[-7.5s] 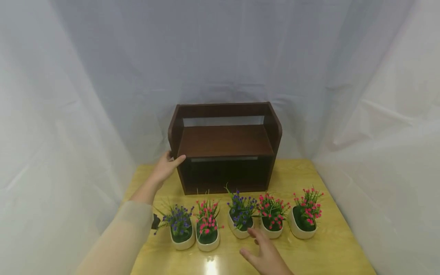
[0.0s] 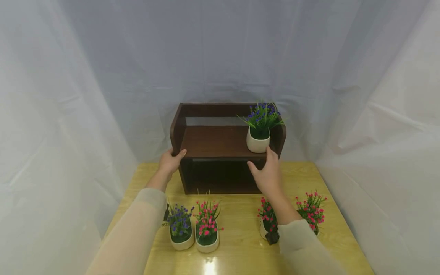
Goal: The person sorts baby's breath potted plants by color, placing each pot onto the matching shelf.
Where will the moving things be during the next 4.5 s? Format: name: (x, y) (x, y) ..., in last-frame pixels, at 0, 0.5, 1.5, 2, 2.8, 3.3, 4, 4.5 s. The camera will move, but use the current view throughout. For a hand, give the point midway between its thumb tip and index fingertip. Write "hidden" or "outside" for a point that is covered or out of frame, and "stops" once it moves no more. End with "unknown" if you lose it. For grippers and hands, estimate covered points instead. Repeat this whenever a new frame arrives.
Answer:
pink flower plant in white pot: (207, 228) (207, 228) (207, 228) (207, 228) (212, 213) (215, 193) (215, 188) (213, 184)

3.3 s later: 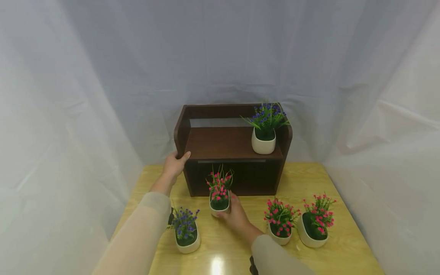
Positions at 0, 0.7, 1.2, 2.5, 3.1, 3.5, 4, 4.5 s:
pink flower plant in white pot: (220, 195) (220, 190) (218, 186) (215, 182) stops
right hand: (217, 200) (217, 194) (215, 189) (212, 186) (217, 187) (217, 193) (224, 214) (234, 238)

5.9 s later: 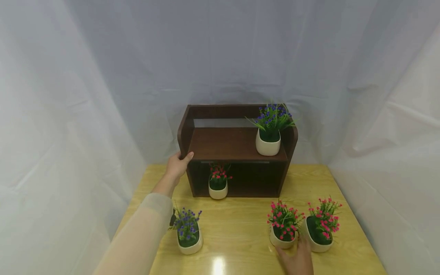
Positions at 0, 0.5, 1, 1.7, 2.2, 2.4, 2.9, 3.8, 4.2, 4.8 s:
pink flower plant in white pot: (284, 226) (284, 226) (282, 223) (261, 207) (253, 194) (252, 191) (249, 186) (247, 182) (246, 180) (245, 179)
right hand: (280, 237) (277, 232) (275, 229) (255, 212) (248, 199) (247, 196) (243, 190) (241, 185) (240, 183) (239, 180)

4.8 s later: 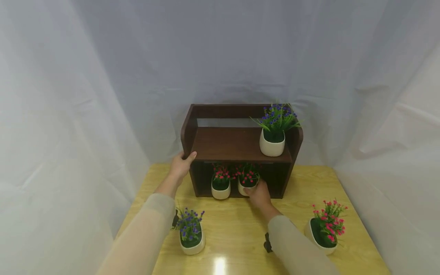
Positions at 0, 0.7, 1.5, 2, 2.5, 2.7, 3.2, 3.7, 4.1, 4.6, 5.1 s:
pink flower plant in white pot: (324, 230) (324, 230) (324, 230) (324, 230) (322, 229) (322, 228) (299, 217) (277, 199) (273, 192) (271, 188) (269, 184)
right hand: (242, 181) (255, 197) (291, 242) (320, 253) (318, 235) (316, 234) (293, 222) (274, 205) (268, 197) (267, 194) (263, 189)

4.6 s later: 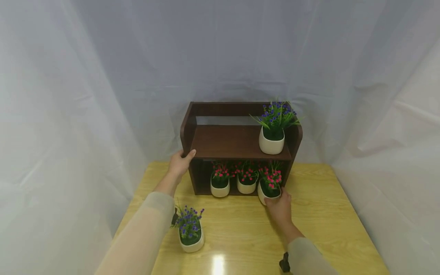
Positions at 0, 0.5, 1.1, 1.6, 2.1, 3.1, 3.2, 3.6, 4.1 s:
left hand: (186, 148) (186, 148) (187, 148) (184, 154) (170, 188) (172, 232) (175, 233) (181, 231) (184, 231)
right hand: (266, 191) (262, 187) (262, 184) (266, 182) (285, 163) (285, 149) stops

